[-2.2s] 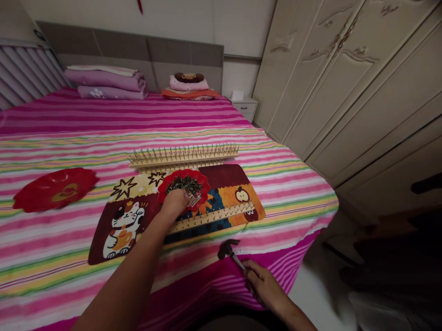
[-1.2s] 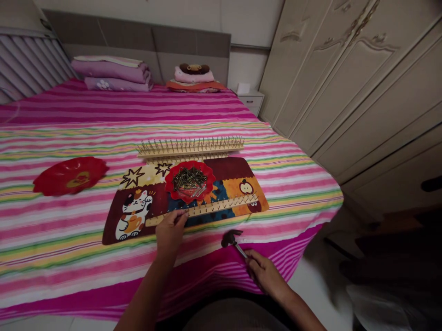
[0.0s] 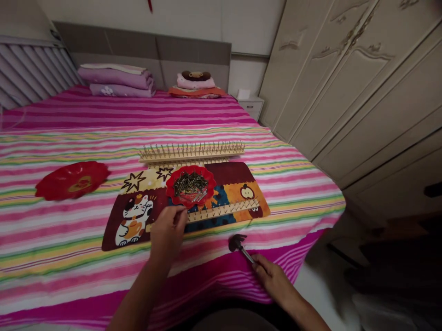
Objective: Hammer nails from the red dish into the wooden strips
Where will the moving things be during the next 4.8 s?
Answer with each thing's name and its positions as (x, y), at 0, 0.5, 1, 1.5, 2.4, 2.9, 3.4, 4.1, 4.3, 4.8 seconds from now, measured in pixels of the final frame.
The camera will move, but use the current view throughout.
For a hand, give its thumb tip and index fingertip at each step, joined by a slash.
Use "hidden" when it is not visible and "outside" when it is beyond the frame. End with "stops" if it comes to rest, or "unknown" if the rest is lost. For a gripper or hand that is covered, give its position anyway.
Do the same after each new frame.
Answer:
claw hammer: (247, 255) (246, 253) (246, 254) (246, 256) (213, 228) (225, 248) (248, 255) stops
small metal nail: hidden hidden (182, 201) (180, 219) (182, 220) hidden hidden hidden hidden hidden
small metal nail: hidden hidden hidden hidden hidden hidden hidden (190, 189) (174, 209) (173, 220)
left hand: (185, 211)/(185, 209) (195, 197)/(194, 199) (183, 201)/(180, 200) (181, 220)/(179, 220) (182, 223)/(184, 224) (182, 224)/(184, 223) (191, 196)/(192, 198) (190, 193)/(188, 194) (175, 209)/(172, 208) (174, 221)/(172, 220)
right hand: (252, 262)/(247, 264) (253, 261)/(249, 265) (252, 262)/(247, 264) (251, 263)/(246, 263) (220, 239)/(212, 234) (232, 254)/(225, 253) (254, 262)/(250, 266) (252, 262)/(248, 266) stops

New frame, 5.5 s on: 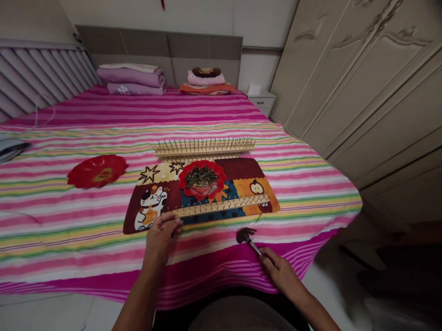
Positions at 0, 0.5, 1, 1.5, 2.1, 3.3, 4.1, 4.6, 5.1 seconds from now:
claw hammer: (255, 248) (255, 249) (255, 249) (251, 249) (204, 219) (256, 246) (256, 248) (255, 249) (199, 214)
small metal nail: (180, 221) (179, 223) (186, 211) (188, 212) hidden hidden hidden hidden hidden
left hand: (180, 218)/(174, 216) (180, 224)/(178, 220) (186, 210)/(184, 210) (188, 212)/(188, 212) (188, 216)/(190, 215) (204, 189)/(206, 192) (178, 213)/(175, 212) (181, 213)/(181, 213) (182, 216)/(184, 214)
right hand: (261, 256)/(256, 255) (261, 256)/(256, 256) (260, 256)/(255, 255) (256, 256)/(248, 252) (213, 226)/(205, 222) (263, 253)/(259, 258) (261, 255)/(256, 256) (260, 257)/(254, 255) (208, 223)/(199, 216)

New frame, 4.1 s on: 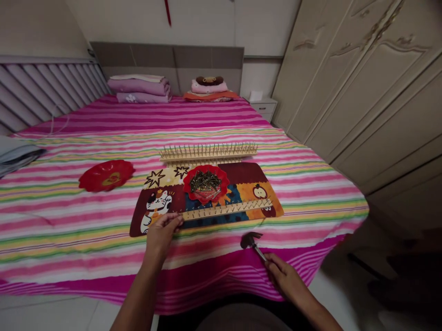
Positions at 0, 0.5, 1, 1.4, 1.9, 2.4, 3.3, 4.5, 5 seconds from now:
claw hammer: (260, 253) (259, 254) (204, 217) (221, 229) (263, 251) (262, 250) (261, 252) (220, 237) (261, 251)
left hand: (183, 216)/(180, 216) (186, 217)/(186, 217) (186, 219)/(189, 218) (186, 219)/(188, 218) (206, 194)/(207, 195) (210, 192)/(211, 194) (179, 216)/(178, 216) (180, 220)/(181, 218) (206, 194)/(207, 196)
right hand: (265, 260)/(260, 261) (264, 262)/(258, 260) (213, 226)/(204, 219) (229, 236)/(221, 232) (269, 258)/(264, 260) (267, 257)/(263, 261) (266, 260)/(260, 258) (228, 244)/(220, 242) (267, 259)/(264, 264)

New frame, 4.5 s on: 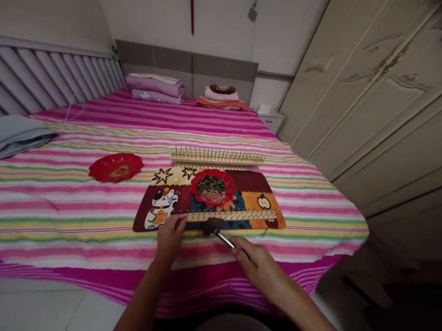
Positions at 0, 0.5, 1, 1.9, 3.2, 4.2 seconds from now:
claw hammer: (226, 241) (261, 261) (260, 262) (259, 263) (198, 223) (262, 263)
small metal nail: hidden hidden (221, 189) (178, 215) hidden hidden
left hand: (185, 219)/(185, 218) (213, 197)/(213, 199) (217, 192)/(216, 194) (179, 214)/(176, 214) (178, 219)/(180, 220) (217, 196)/(217, 199)
right hand: (235, 249)/(226, 246) (267, 270)/(263, 274) (267, 269)/(263, 274) (264, 270)/(260, 272) (207, 231)/(199, 229) (269, 271)/(264, 273)

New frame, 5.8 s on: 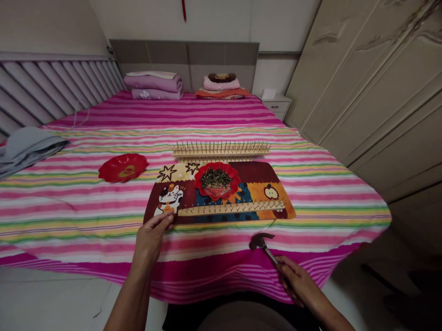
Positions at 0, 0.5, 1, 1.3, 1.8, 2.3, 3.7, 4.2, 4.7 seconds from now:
claw hammer: (270, 255) (270, 255) (270, 255) (256, 256) (195, 218) (198, 220) hidden hidden (257, 270)
left hand: (175, 216)/(172, 213) (178, 209)/(176, 206) (180, 211)/(179, 208) (180, 212)/(179, 212) (179, 215)/(182, 216) (179, 215)/(182, 215) (187, 252)/(190, 247) stops
right hand: (277, 261)/(271, 261) (277, 261)/(271, 261) (276, 262)/(270, 261) (264, 264)/(256, 261) (204, 226)/(193, 214) (207, 230)/(196, 218) unknown

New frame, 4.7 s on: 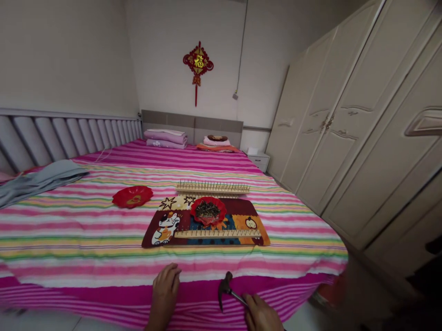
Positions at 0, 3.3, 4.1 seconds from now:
claw hammer: (240, 299) (266, 218) (249, 209)
left hand: (177, 274)/(180, 271) (222, 279)/(224, 284) (221, 276)/(226, 283)
right hand: (253, 312)/(241, 296) (270, 224)/(268, 220) (220, 212)/(216, 208)

